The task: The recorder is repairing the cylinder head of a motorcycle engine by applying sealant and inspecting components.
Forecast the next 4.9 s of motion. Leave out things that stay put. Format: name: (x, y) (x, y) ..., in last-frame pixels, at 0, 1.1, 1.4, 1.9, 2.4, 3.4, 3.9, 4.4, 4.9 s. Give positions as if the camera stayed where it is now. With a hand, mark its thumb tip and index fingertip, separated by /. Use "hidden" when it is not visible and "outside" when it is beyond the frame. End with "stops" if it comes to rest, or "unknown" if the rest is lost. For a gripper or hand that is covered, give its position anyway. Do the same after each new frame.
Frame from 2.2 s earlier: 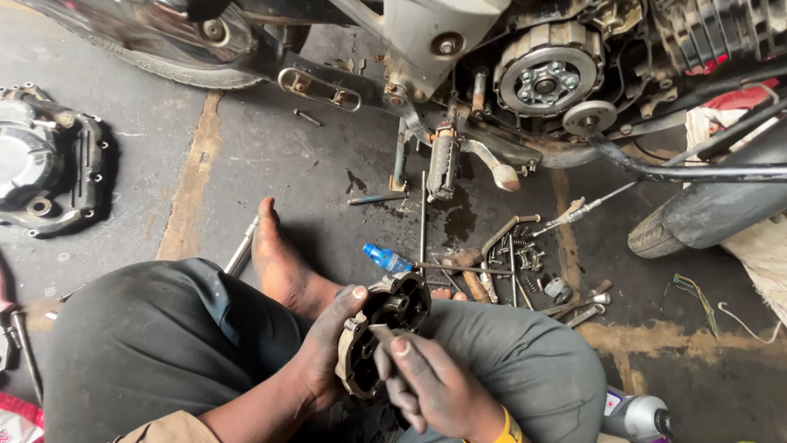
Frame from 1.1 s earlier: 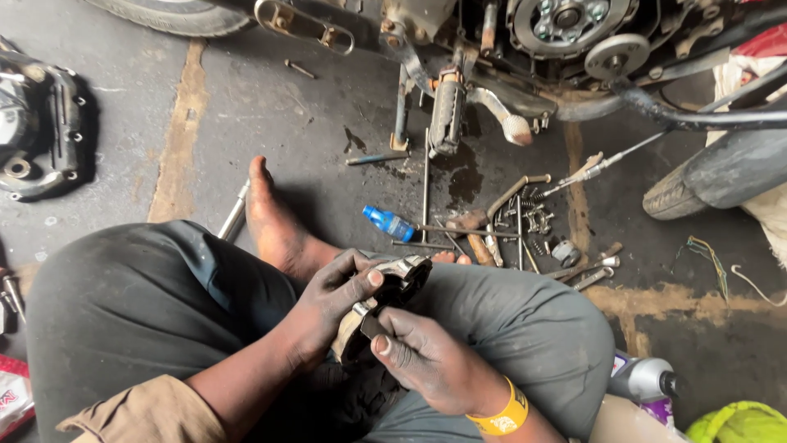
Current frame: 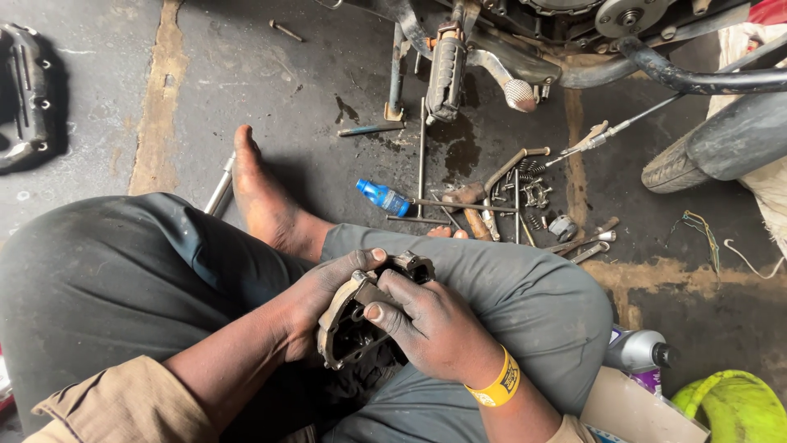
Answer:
metal cylinder head cover: (363, 310) (365, 317) (363, 318) (367, 318) (374, 264) (358, 313) (380, 302) (371, 324) (375, 325)
hacksaw blade piece: (371, 295) (373, 294) (373, 292) (376, 303) (380, 314) (381, 295) (461, 254) (415, 295) (396, 262)
left hand: (378, 250)/(395, 291) (376, 248)/(400, 299) (377, 248)/(403, 298) (379, 254)/(402, 294) (359, 243)/(369, 238) (378, 260)/(381, 280) (374, 240)/(409, 276) (373, 249)/(410, 299) (374, 250)/(406, 293)
right hand: (368, 312)/(381, 304) (368, 311)/(384, 308) (370, 308)/(389, 312) (381, 319)/(397, 330) (390, 291)/(390, 334) (416, 311)/(403, 294) (426, 226)/(423, 221) (370, 293)/(370, 259) (392, 263)/(382, 251)

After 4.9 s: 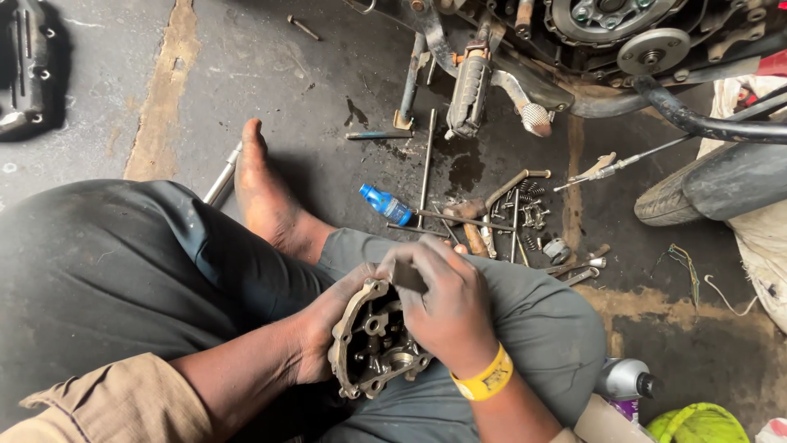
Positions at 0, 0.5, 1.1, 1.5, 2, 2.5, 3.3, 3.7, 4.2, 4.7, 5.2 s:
metal cylinder head cover: (379, 341) (389, 327) (372, 304) (370, 289) (372, 273) (374, 295) (383, 292) (375, 293) stops
hacksaw blade piece: (409, 278) (467, 217) (418, 258) (419, 262) (437, 328) (480, 297) (472, 253) (457, 247) (430, 253) (455, 246) (459, 240)
left hand: (384, 263)/(411, 309) (376, 254)/(416, 294) (365, 246)/(391, 259) (376, 271)/(378, 257) (381, 285)/(357, 254) (354, 243)/(378, 247) (382, 254)/(364, 270) (381, 255)/(361, 270) (389, 264)/(369, 272) (393, 266)/(367, 273) (378, 249)/(358, 270)
right hand: (405, 280)/(396, 266) (504, 232)/(477, 215) (423, 263)/(431, 258) (420, 269)/(424, 264) (425, 273)/(419, 304) (499, 241)/(470, 264) (485, 241)/(505, 233) (471, 232)/(498, 220) (440, 237)/(469, 214) (437, 248)/(489, 214) (434, 248)/(450, 246)

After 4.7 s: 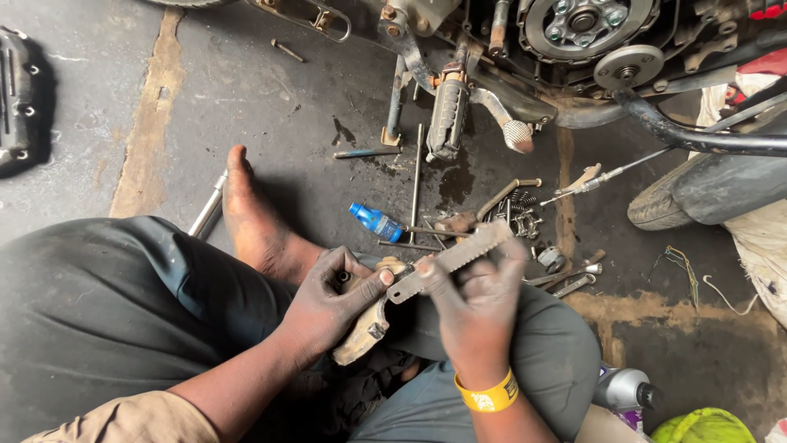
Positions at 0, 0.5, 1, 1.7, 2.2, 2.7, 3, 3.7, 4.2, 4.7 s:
metal cylinder head cover: (369, 317) (372, 314) (371, 306) (366, 306) (364, 309) (361, 315) (350, 322) (355, 311) (354, 310) (359, 286)
hacksaw blade piece: (449, 261) (453, 253) (455, 242) (440, 251) (452, 250) (435, 254) (414, 251) (416, 246) (423, 246) (501, 238)
left hand: (389, 281)/(363, 289) (374, 264)/(355, 286) (370, 260)/(356, 281) (369, 261)/(355, 280) (367, 263)/(356, 283) (369, 261)/(361, 279) (372, 269)/(368, 280) (368, 265)/(370, 270) (365, 267)/(368, 272) (349, 225)/(371, 246)
right hand: (430, 264)/(481, 227) (429, 262)/(445, 259) (433, 245)/(445, 239) (418, 261)/(429, 255) (430, 255)/(439, 256) (409, 269)/(423, 269) (392, 275)/(409, 268) (399, 265)/(408, 263) (403, 262)/(413, 264) (492, 246)/(493, 240)

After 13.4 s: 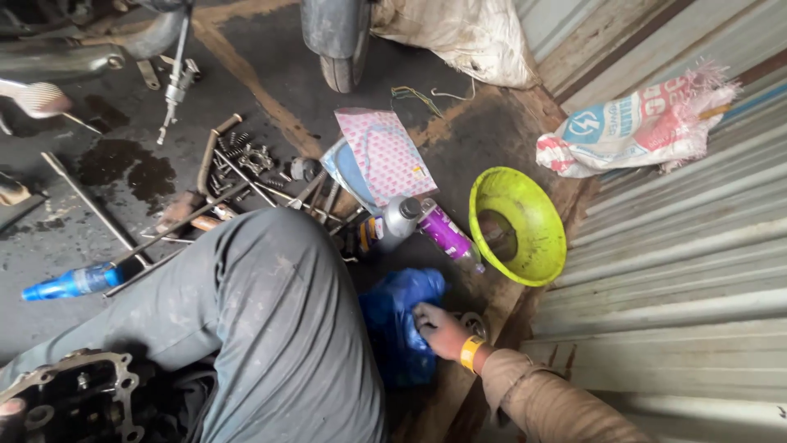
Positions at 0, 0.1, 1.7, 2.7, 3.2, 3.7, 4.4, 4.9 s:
metal cylinder head cover: hidden hidden outside outside outside (85, 442) (90, 439) outside
small red and white sealant box: hidden hidden (487, 276) (226, 336) (199, 354) (193, 355) (193, 357) (153, 383)
blue plastic bag: (400, 322) (392, 322) (343, 330) stops
right hand: (420, 331)/(410, 321) (411, 333)/(405, 321) (521, 255)/(519, 244) (207, 353)/(213, 327) (177, 379)/(188, 347) (169, 380)/(180, 346) (170, 383)/(183, 348) (170, 404)/(157, 358)

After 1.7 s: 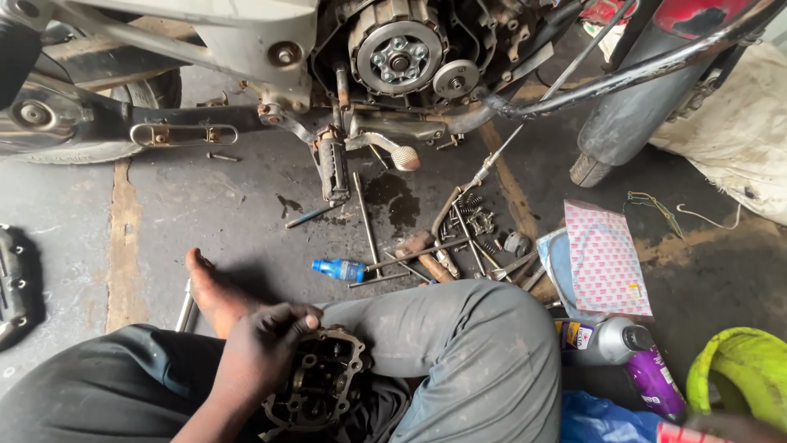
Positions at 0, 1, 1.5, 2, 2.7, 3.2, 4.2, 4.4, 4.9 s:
metal cylinder head cover: (315, 384) (325, 391) (332, 383) (332, 376) (333, 376) (310, 345) (310, 345) (310, 345) (425, 363)
small red and white sealant box: (686, 433) (453, 354) (436, 359) (432, 357) (433, 359) (391, 361) (382, 361) (379, 364) (325, 336)
left hand: (316, 326)/(314, 322) (328, 370)/(335, 334) (316, 400)/(333, 301) (323, 393)/(329, 307) (318, 381)/(329, 315) (350, 372)/(345, 332) (361, 381)/(366, 350) (360, 373)/(369, 352) (173, 325)/(183, 296)
right hand: (756, 436)/(755, 419) (436, 361)/(444, 341) (416, 369)/(428, 349) (412, 367)/(423, 345) (413, 370)/(426, 347) (400, 385)/(397, 343) (403, 369)/(427, 355) (385, 372)/(428, 365) (471, 330)/(432, 334)

